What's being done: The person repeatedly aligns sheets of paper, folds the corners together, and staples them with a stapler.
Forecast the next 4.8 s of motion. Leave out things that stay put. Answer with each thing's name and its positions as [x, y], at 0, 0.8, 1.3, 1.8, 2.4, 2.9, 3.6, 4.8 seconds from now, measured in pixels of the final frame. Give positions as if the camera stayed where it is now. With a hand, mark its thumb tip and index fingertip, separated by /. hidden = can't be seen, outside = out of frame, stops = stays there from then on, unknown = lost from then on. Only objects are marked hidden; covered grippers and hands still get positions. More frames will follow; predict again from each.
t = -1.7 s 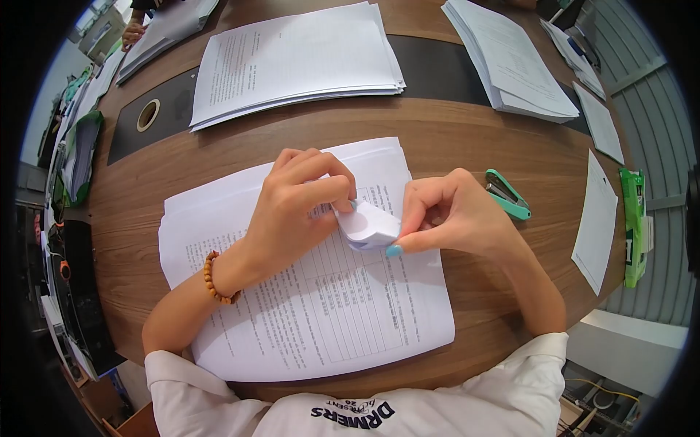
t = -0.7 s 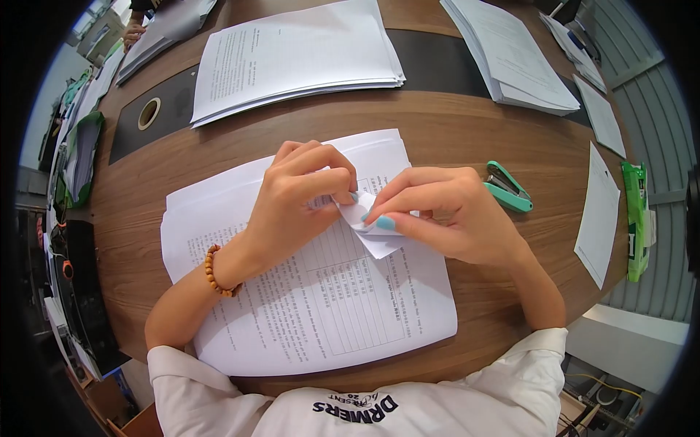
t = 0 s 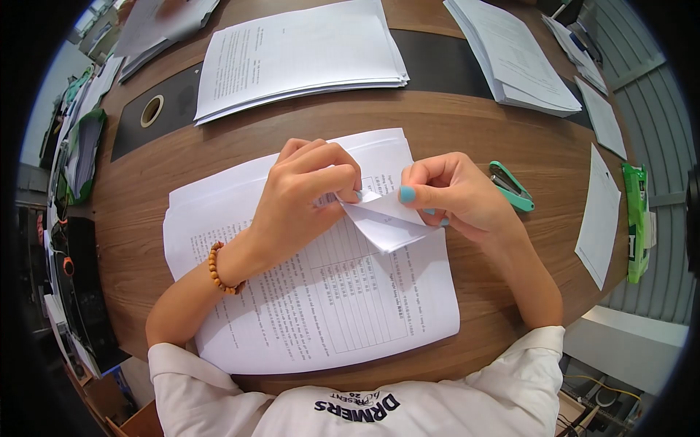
set of printed sheets: [322, 269] [327, 267] [334, 273] [334, 277] [335, 281] [287, 214] [281, 170] [340, 277]
left hand: [349, 200]/[341, 202] [359, 209]/[353, 214] [363, 198]/[393, 150] [372, 177]/[398, 136] [368, 185]/[399, 120] [48, 244]/[87, 149] [161, 243]/[136, 202] [392, 149]/[402, 124]
right hand: [404, 195]/[408, 205] [421, 157]/[426, 153] [417, 191]/[416, 167] [419, 187]/[423, 158] [423, 184]/[414, 170] unknown

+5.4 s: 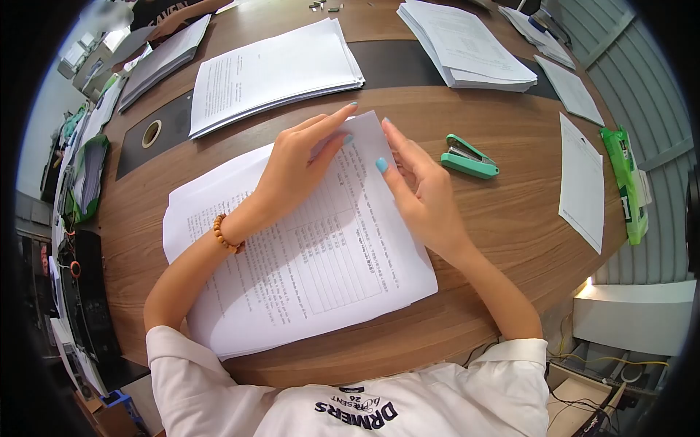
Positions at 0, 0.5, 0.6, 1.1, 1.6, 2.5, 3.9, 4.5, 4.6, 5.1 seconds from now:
mint green stapler: [469, 160] [469, 160] [469, 160] [469, 160] [418, 163] [405, 169] [427, 157] [458, 163] stops
set of printed sheets: [312, 246] [316, 249] [316, 250] [313, 250] [311, 248] [308, 250] [306, 250] [296, 59] [262, 33] [249, 65]
left hand: [343, 142]/[352, 104] [346, 144]/[364, 124] [346, 144]/[364, 124] [348, 152]/[362, 141] [349, 158]/[366, 151] [349, 160]/[366, 151] [367, 173]/[372, 135] unknown
right hand: [382, 168]/[387, 126] [384, 147]/[381, 126] [384, 149]/[379, 129] [446, 158]/[453, 121] [412, 182]/[416, 138] [400, 189]/[401, 149] [413, 176]/[422, 138] [532, 221]/[382, 68] [354, 91]/[356, 39] [292, 64]/[268, 61]

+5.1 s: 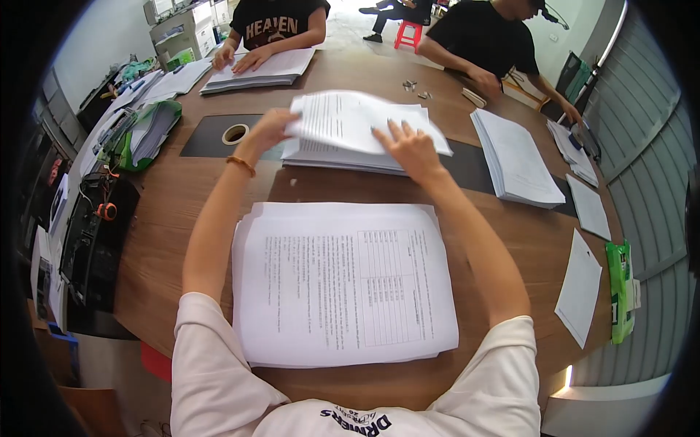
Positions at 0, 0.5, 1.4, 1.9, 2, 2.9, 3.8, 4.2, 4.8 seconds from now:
set of printed sheets: [361, 126] [360, 132] [386, 143] stops
set of printed sheets: [345, 284] [345, 284] [345, 284] [345, 284] [345, 284] [351, 290] [350, 298] stops
left hand: [300, 113]/[305, 116] [294, 123]/[280, 108] [398, 249]/[408, 213] [396, 250]/[406, 217] [396, 251]/[406, 218] [397, 247]/[411, 218] [390, 250]/[405, 244] [383, 253]/[397, 257] [384, 258]/[395, 259]
right hand: [393, 141]/[375, 129] [396, 167]/[388, 141] [438, 237]/[446, 237] [433, 252]/[451, 226] [431, 252]/[447, 225] [431, 253]/[436, 242] [430, 246]/[430, 225] [428, 245]/[434, 221] [428, 239]/[431, 237]

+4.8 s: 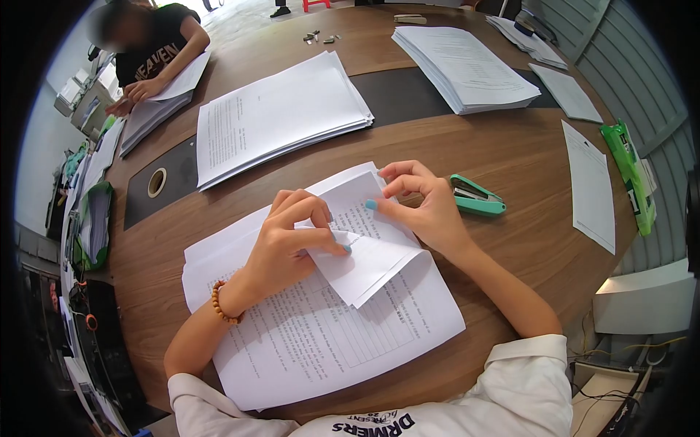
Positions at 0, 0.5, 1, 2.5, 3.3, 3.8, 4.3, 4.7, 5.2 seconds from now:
left hand: [331, 254]/[341, 254] [332, 256]/[341, 253] [331, 255]/[340, 254] [338, 256]/[334, 262] [336, 247]/[339, 254] [337, 248]/[337, 245] [340, 269]/[336, 266] [340, 269]/[336, 266] [336, 263]/[335, 259]
right hand: [378, 208]/[381, 204] [383, 200]/[380, 189] [385, 197]/[383, 190] [384, 208]/[385, 190] [383, 211]/[375, 199] [381, 231]/[365, 226] [378, 211]/[378, 175] [379, 211]/[376, 182] [380, 222]/[367, 188]

